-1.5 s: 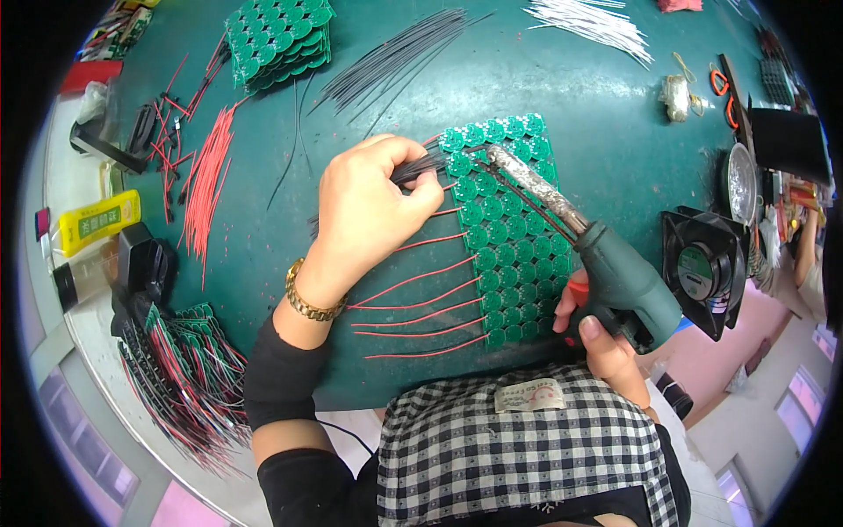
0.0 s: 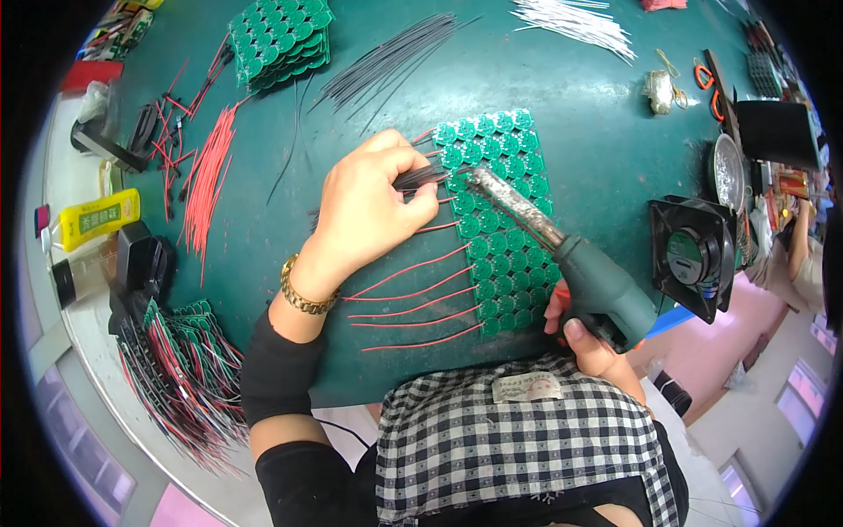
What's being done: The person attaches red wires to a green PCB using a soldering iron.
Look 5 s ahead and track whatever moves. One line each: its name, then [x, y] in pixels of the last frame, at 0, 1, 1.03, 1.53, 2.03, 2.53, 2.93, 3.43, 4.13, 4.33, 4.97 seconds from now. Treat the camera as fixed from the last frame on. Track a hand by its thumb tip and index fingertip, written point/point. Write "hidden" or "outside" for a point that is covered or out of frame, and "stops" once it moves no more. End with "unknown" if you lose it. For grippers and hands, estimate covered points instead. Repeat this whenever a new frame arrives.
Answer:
green soldering gun: [578, 263] [572, 284] [570, 284] [571, 284] [591, 286] [600, 287] [584, 303] [576, 306] [590, 327] [583, 327] [578, 330]
bunch of black wires: [411, 179] [412, 211] [413, 212] [415, 212] [415, 215] [410, 216] [417, 233] [419, 232] [422, 236] [432, 244] [433, 246]
left hand: [428, 188]/[420, 178] [426, 216]/[421, 208] [428, 216]/[423, 208] [425, 218]/[422, 210] [423, 218]/[420, 210] [430, 223]/[424, 215] [431, 239]/[428, 226] [432, 237]/[430, 224] [444, 243]/[435, 232] [450, 252]/[444, 238] [449, 250]/[444, 236]
right hand: [558, 328]/[550, 291] [559, 338]/[554, 332] [558, 338]/[553, 333] [557, 344]/[554, 336] [571, 348]/[566, 309] [581, 347]/[571, 322] [573, 353]/[567, 343] [567, 358]/[562, 345] [570, 383]/[564, 340] [563, 387]/[558, 340] [558, 379]/[552, 358]

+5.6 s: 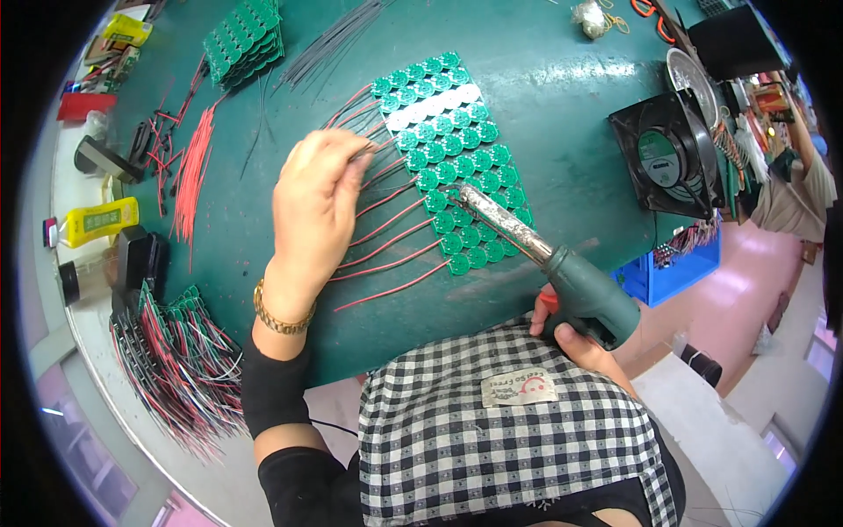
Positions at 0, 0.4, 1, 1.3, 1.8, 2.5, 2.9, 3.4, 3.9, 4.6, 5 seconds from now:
green soldering gun: [565, 270] [568, 277] [546, 288] [545, 286] [568, 294] [559, 301] [552, 301] [556, 301] [577, 290] [587, 297] [574, 317]
bunch of black wires: [358, 154] [381, 207] [387, 209] [388, 207] [391, 205] [395, 225] [396, 227] [401, 225] [400, 224] [384, 200] [397, 249]
left hand: [365, 163]/[372, 154] [400, 204]/[391, 200] [408, 211]/[400, 208] [407, 208]/[401, 205] [407, 208]/[401, 205] [413, 229]/[406, 222] [414, 231]/[407, 222] [414, 229]/[409, 216] [416, 229]/[411, 221] [389, 216]/[394, 202] [414, 249]/[407, 242]
right hand: [554, 332]/[542, 291] [551, 342]/[534, 291] [526, 349]/[520, 299] [522, 347]/[520, 300] [536, 356]/[533, 300] [539, 347]/[531, 325] [532, 346]/[525, 332] [533, 348]/[526, 328] [548, 347]/[544, 297] [558, 343]/[555, 307] [544, 356]/[541, 328]

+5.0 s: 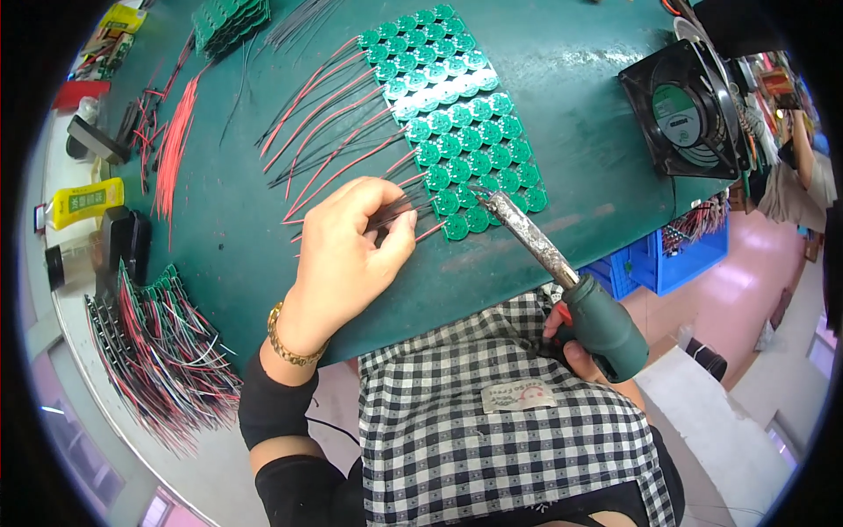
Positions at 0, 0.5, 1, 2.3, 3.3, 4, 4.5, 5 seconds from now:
green soldering gun: [586, 299] [566, 297] [595, 299] [573, 308] [597, 299] [650, 129] [636, 119] [617, 124]
bunch of black wires: [385, 217] [395, 219] [396, 217] [398, 243] [402, 243] outside hidden hidden
left hand: [404, 218]/[396, 210] [412, 217]/[406, 211] [412, 215]/[405, 209] [410, 248]/[403, 244] [411, 244]/[403, 242] outside outside outside
right hand: [553, 343]/[550, 312] [542, 347]/[538, 316] [554, 357]/[552, 299] [556, 360]/[551, 319] [566, 341]/[557, 319] [657, 203]/[619, 161] [626, 172]/[601, 141] [598, 187]/[590, 141]

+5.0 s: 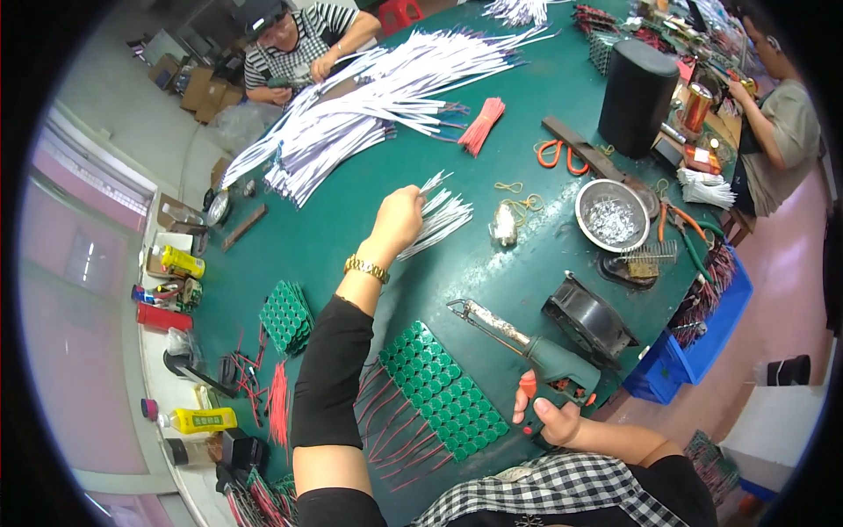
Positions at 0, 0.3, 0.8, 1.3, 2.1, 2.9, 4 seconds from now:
green soldering gun: [543, 353] [557, 352] [563, 357] [544, 358] [531, 355] [463, 356] [473, 359]
bunch of white wires: [424, 192] [428, 198] [303, 250] [312, 315] [362, 362] [376, 365] [373, 362]
left hand: [422, 200]/[419, 203] [425, 197]/[423, 201] [355, 271]/[347, 272] [361, 328]/[352, 325] [370, 363]/[366, 359] [384, 365]/[379, 362] [384, 363]/[381, 361]
right hand: [537, 403]/[525, 377] [544, 400]/[536, 375] [546, 406]/[539, 380] [537, 405]/[525, 383] [532, 405]/[521, 379] [474, 411]/[464, 390] [474, 411]/[478, 385]

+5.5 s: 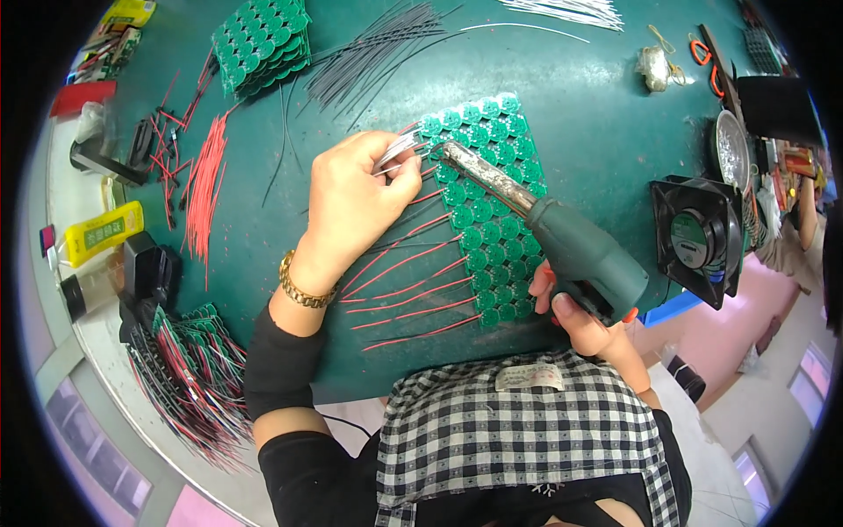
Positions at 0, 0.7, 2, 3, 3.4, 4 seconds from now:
green soldering gun: [553, 224] [594, 234] [563, 257] [583, 267] [591, 272] [559, 271]
bunch of white wires: [394, 153] [392, 154] [400, 184] [399, 180] [408, 210] [408, 202]
left hand: [409, 162]/[405, 154] [412, 161]/[406, 155] [416, 184]/[411, 182] [413, 180]/[406, 178] [414, 211]/[413, 202] [424, 204]/[418, 198]
right hand: [549, 302]/[542, 253] [584, 310]/[568, 251] [549, 323]/[543, 314] unknown

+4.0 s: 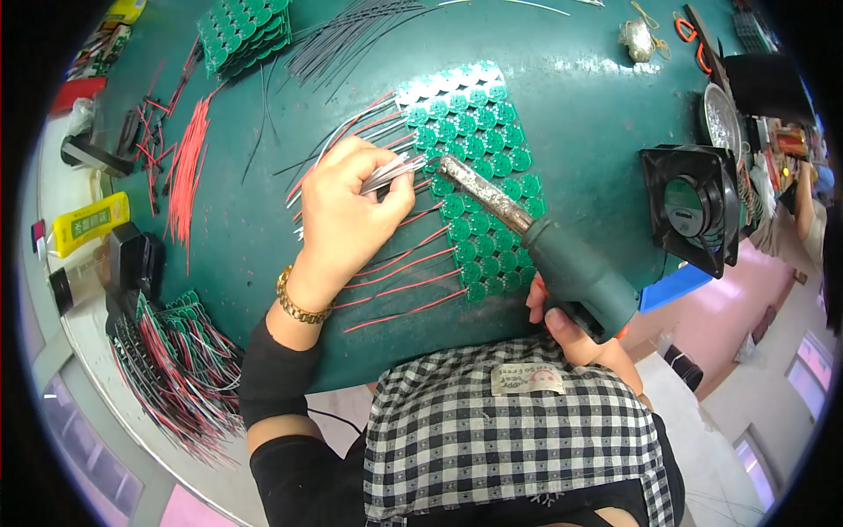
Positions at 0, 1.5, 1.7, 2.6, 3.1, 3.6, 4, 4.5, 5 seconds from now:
green soldering gun: [548, 244] [571, 262] [569, 260] [553, 261] [559, 263] [594, 270] [576, 277] [558, 282] [566, 281]
bunch of white wires: [386, 173] [375, 161] [372, 158] [395, 190] [394, 187] [399, 187] [392, 211] [410, 208] [410, 206]
left hand: [403, 174]/[397, 168] [387, 173]/[388, 154] [379, 164]/[380, 147] [407, 199]/[402, 194] [409, 200]/[405, 194] [405, 189]/[400, 184] [405, 211]/[398, 198] [419, 218]/[414, 213] [419, 214]/[413, 210]
right hand: [539, 314]/[533, 305] [558, 335]/[546, 276] [554, 327]/[547, 294] [538, 331]/[534, 310] [540, 331]/[537, 313] [575, 344]/[563, 283] [561, 343]/[553, 300] [542, 348]/[541, 316] [547, 351]/[544, 308]

